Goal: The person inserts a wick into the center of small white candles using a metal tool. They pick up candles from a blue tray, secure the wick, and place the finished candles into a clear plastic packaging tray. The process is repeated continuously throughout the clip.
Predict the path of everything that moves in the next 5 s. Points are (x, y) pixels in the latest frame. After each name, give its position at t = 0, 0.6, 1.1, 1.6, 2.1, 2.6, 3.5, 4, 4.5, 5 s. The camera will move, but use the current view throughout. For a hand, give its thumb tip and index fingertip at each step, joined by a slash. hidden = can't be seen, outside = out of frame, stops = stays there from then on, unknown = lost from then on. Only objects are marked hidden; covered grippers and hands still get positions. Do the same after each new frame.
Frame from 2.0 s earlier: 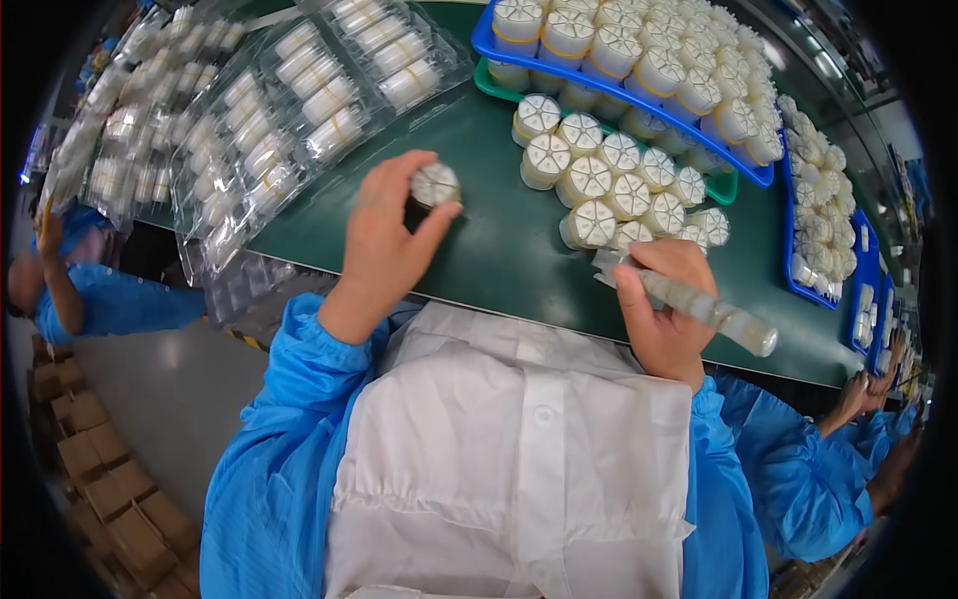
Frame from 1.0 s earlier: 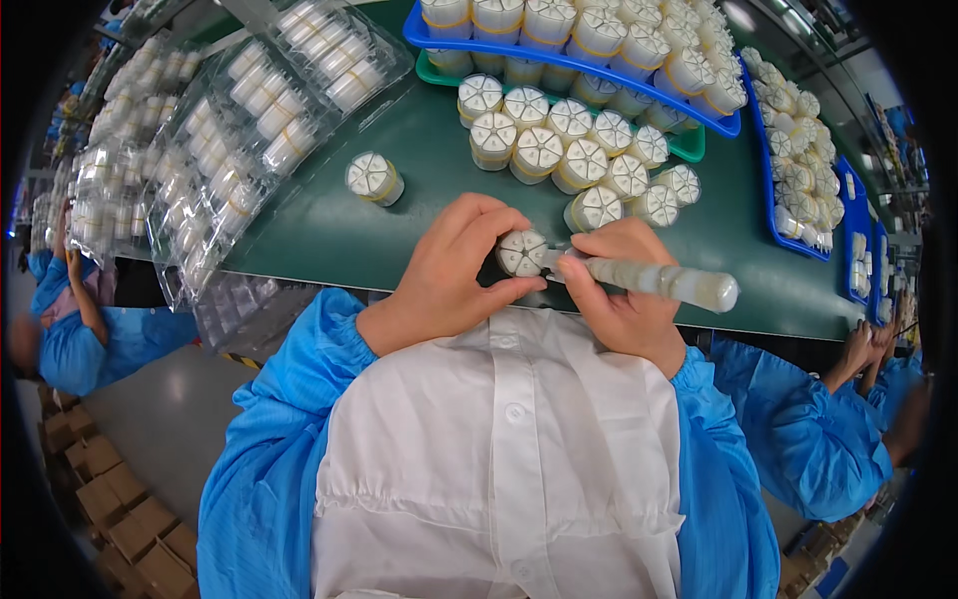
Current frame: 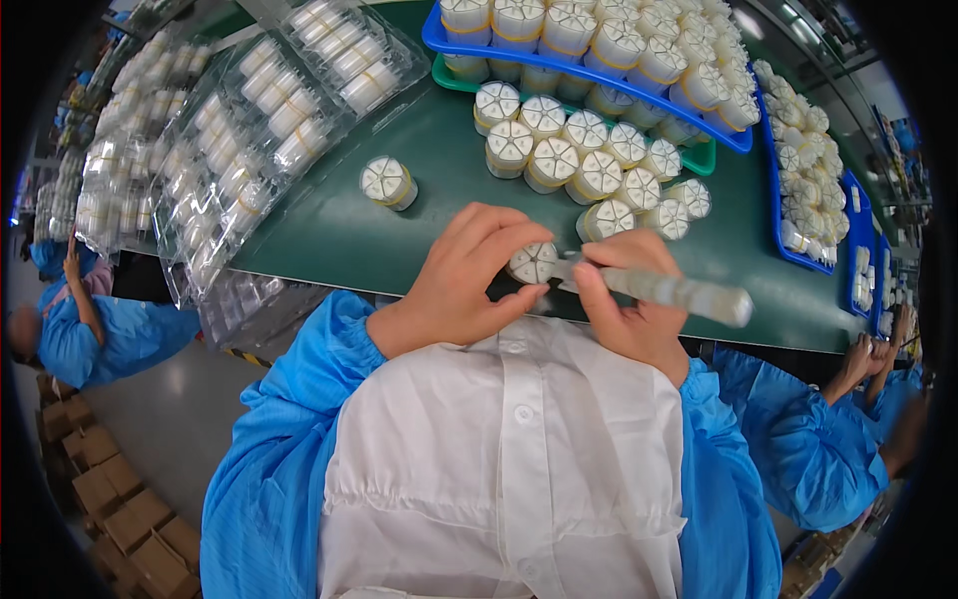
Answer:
metal tool with wrapped handle: (656, 288) (656, 285) (660, 288) (655, 286) (638, 283) (633, 280) (641, 293) (612, 263) (551, 274) (544, 284)
white banded candle bundle: (389, 183) (389, 183) (389, 183) (389, 183) (389, 183) (330, 125) (359, 52) (373, 26) stops
white banded candle bundle: (533, 261) (532, 256) (533, 259) (527, 268) (379, 218) (349, 185) (388, 91) (406, 56) (411, 57) (403, 60)
left hand: (530, 289)/(543, 233) (528, 285)/(543, 228) (528, 287)/(540, 224) (528, 294)/(533, 237) (406, 208)/(366, 145) (343, 138)/(316, 99) (406, 23)/outside (413, 69)/(391, 39) (421, 71)/(397, 43) (411, 78)/(399, 43)
right hand: (571, 265)/(587, 247) (569, 263)/(588, 246) (570, 265)/(587, 248) (568, 264)/(586, 245) (560, 269)/(575, 248) (563, 271)/(577, 255) (565, 280)/(584, 260) (554, 272)/(560, 259) (502, 292)/(505, 273) (488, 296)/(497, 277)

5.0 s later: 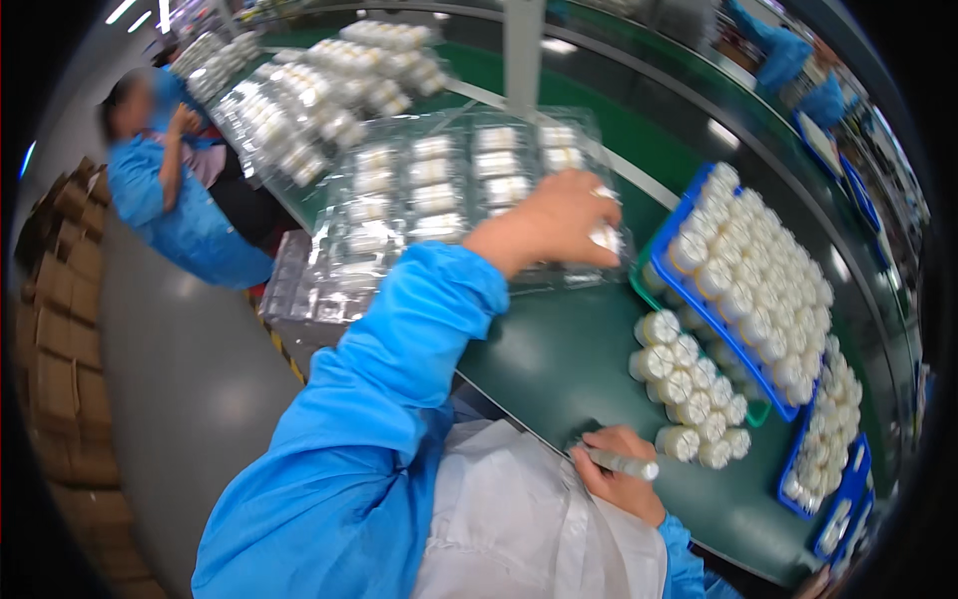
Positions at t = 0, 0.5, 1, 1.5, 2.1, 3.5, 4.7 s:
metal tool with wrapped handle: (617, 461) (594, 465) (602, 457) (622, 459) (674, 484) (666, 455) (671, 444)
white banded candle bundle: (603, 237) (578, 248) (585, 239) stops
white banded candle bundle: (651, 362) (651, 362) (651, 362) (651, 362) (610, 404) (594, 420) (592, 407)
left hand: (606, 260)/(609, 222) (595, 231)/(604, 194) (649, 362)/(668, 340) (685, 456)/(716, 428) (604, 420)/(623, 381) (578, 432)/(613, 398) (576, 426)/(615, 382)
right hand: (571, 452)/(588, 442) (563, 455)/(580, 445) (570, 446)/(590, 435) (581, 445)/(594, 439) (617, 447)/(638, 438) (613, 431)/(633, 423) (620, 422)/(639, 413)

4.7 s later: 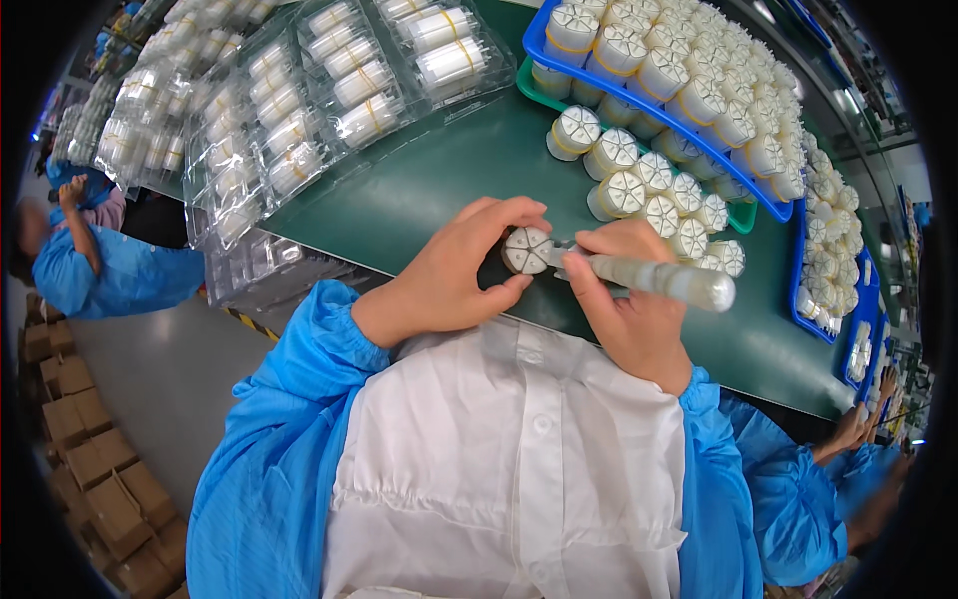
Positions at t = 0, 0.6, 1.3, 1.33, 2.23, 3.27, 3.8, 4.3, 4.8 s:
metal tool with wrapped handle: (641, 274) (734, 324) (728, 347) (721, 345) (687, 314) (692, 309) (696, 301) (685, 306) (638, 296)
white banded candle bundle: (527, 250) (482, 188) (482, 188) (482, 188) (482, 188) (482, 188) (482, 188) (482, 188) (487, 178)
white banded candle bundle: (658, 267) (658, 267) (613, 280) (607, 281) (596, 282) (595, 281) (592, 280) (502, 282) hidden
left hand: (518, 278)/(544, 212) (499, 209)/(488, 158) (607, 306)/(631, 254) (597, 307)/(620, 255) (582, 308)/(612, 257) (576, 307)/(616, 247) (578, 305)/(614, 248) (520, 302)/(530, 244) (489, 201)/(489, 144)
right hand: (563, 260)/(583, 241) (655, 277)/(681, 261) (667, 310)/(687, 300) (660, 308)/(680, 298) (621, 286)/(637, 278) (623, 286)/(638, 273) (628, 280)/(644, 269) (619, 285)/(637, 270) (584, 284)/(600, 272)

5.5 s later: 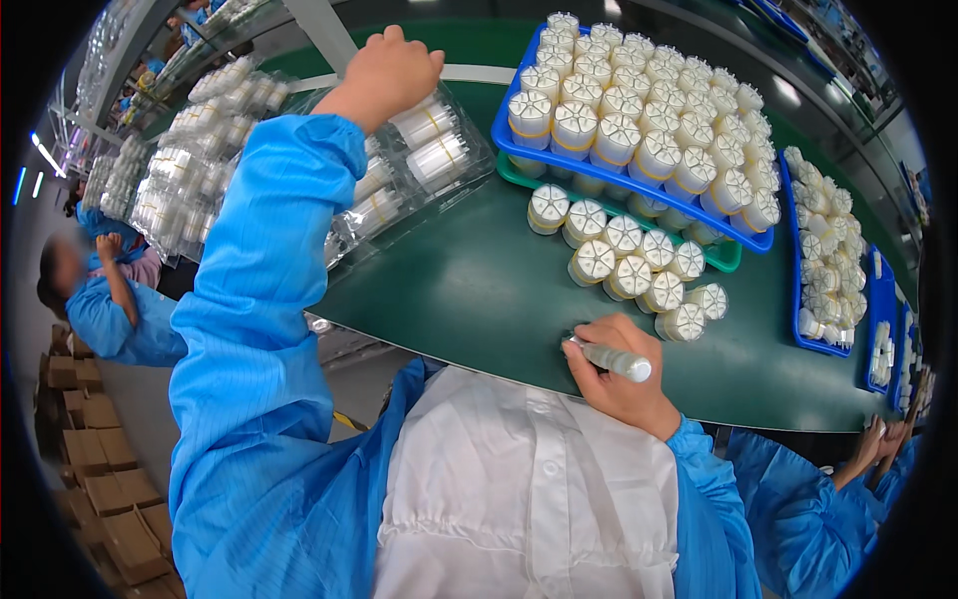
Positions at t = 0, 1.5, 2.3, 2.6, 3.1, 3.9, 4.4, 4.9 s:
metal tool with wrapped handle: (608, 356) (602, 360) (671, 355) (661, 345) (652, 352) (675, 357) (676, 351) (669, 350)
white banded candle bundle: (591, 262) (591, 262) (560, 299) (564, 330) stops
left hand: (435, 63)/(409, 60) (382, 71)/(389, 64) (569, 326)/(573, 276) (569, 356)/(575, 307) (572, 358)/(572, 308) (565, 352)/(579, 300) stops
right hand: (567, 348)/(581, 336) (562, 349)/(576, 338) (600, 333)/(619, 320) (591, 331)/(609, 319) (587, 335)/(601, 322) (598, 332)/(612, 320) stops

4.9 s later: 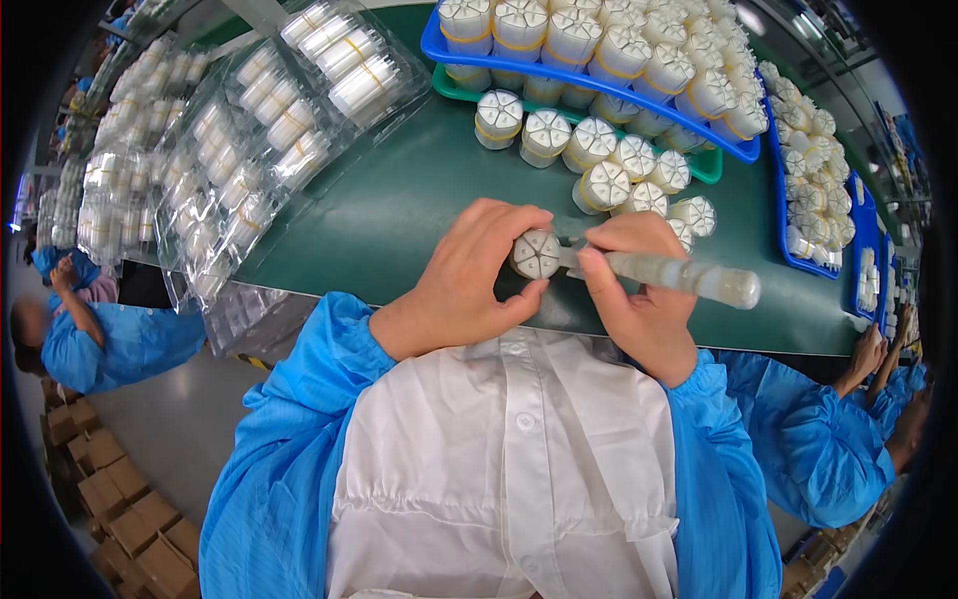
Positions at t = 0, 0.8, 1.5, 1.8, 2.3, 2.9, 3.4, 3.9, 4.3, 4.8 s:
metal tool with wrapped handle: (662, 273) (636, 289) (681, 290) (667, 271) (642, 259) (651, 260) (650, 252) (643, 241) (645, 237) (617, 268)
white banded candle bundle: (536, 255) (412, 186) stops
white banded candle bundle: (498, 118) (498, 118) (538, 236) (540, 243) (539, 248) (537, 249) (537, 248) (538, 249) (542, 248) (418, 268)
left hand: (533, 282)/(547, 216) (429, 201)/(410, 150) (529, 249)/(552, 176) (536, 271)/(553, 196) (537, 272)/(547, 213) (536, 272)/(546, 214) (535, 274)/(545, 202) (527, 272)/(548, 198) (538, 279)/(555, 210) (441, 274)/(419, 209)
right hand: (574, 254)/(589, 239) (565, 275)/(581, 257) (595, 257)/(613, 238) (582, 252)/(603, 232) (567, 248)/(584, 230) (571, 245)/(589, 228) (572, 242)/(586, 228) (569, 242)/(582, 226) (572, 239)/(583, 223) (549, 264)/(563, 250)

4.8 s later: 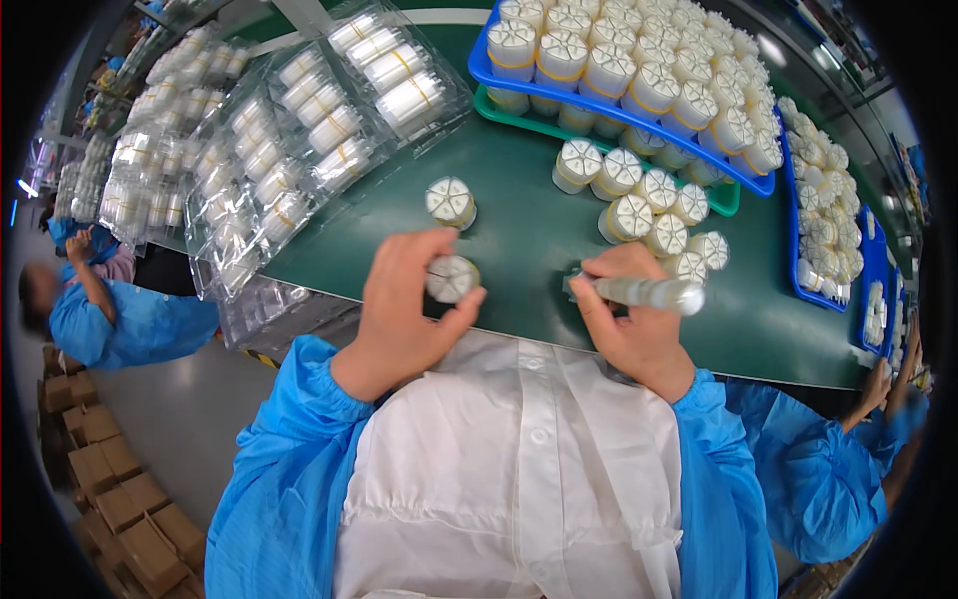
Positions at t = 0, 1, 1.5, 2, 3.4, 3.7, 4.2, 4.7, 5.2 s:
metal tool with wrapped handle: (636, 292) (588, 295) (587, 298) (582, 298) (566, 294) (577, 296) (608, 269) (659, 270) (646, 279)
white banded candle bundle: (451, 204) (334, 75) (303, 43) (295, 40) (294, 58) stops
white banded candle bundle: (452, 279) (330, 108) (301, 66) (296, 63) hidden (310, 83) stops
white banded candle bundle: (576, 165) (576, 165) (576, 165) (576, 165) (576, 165) (558, 190) (530, 229) (546, 268) (547, 270)
left hand: (469, 288)/(456, 224) (340, 18)/outside (284, 65)/(307, 6) (294, 39)/(284, 17) (385, 83)/(390, 60) (609, 194)/(629, 139) (553, 247)/(564, 184) (563, 300)/(563, 233) (551, 288)/(559, 240)
right hand: (573, 285)/(587, 272) (550, 291)/(564, 272) (549, 292)/(563, 273) (544, 293)/(562, 277) (546, 293)/(557, 278) (554, 300)/(566, 283) (565, 277)/(589, 274) (586, 266)/(601, 252) (572, 273)/(588, 260)

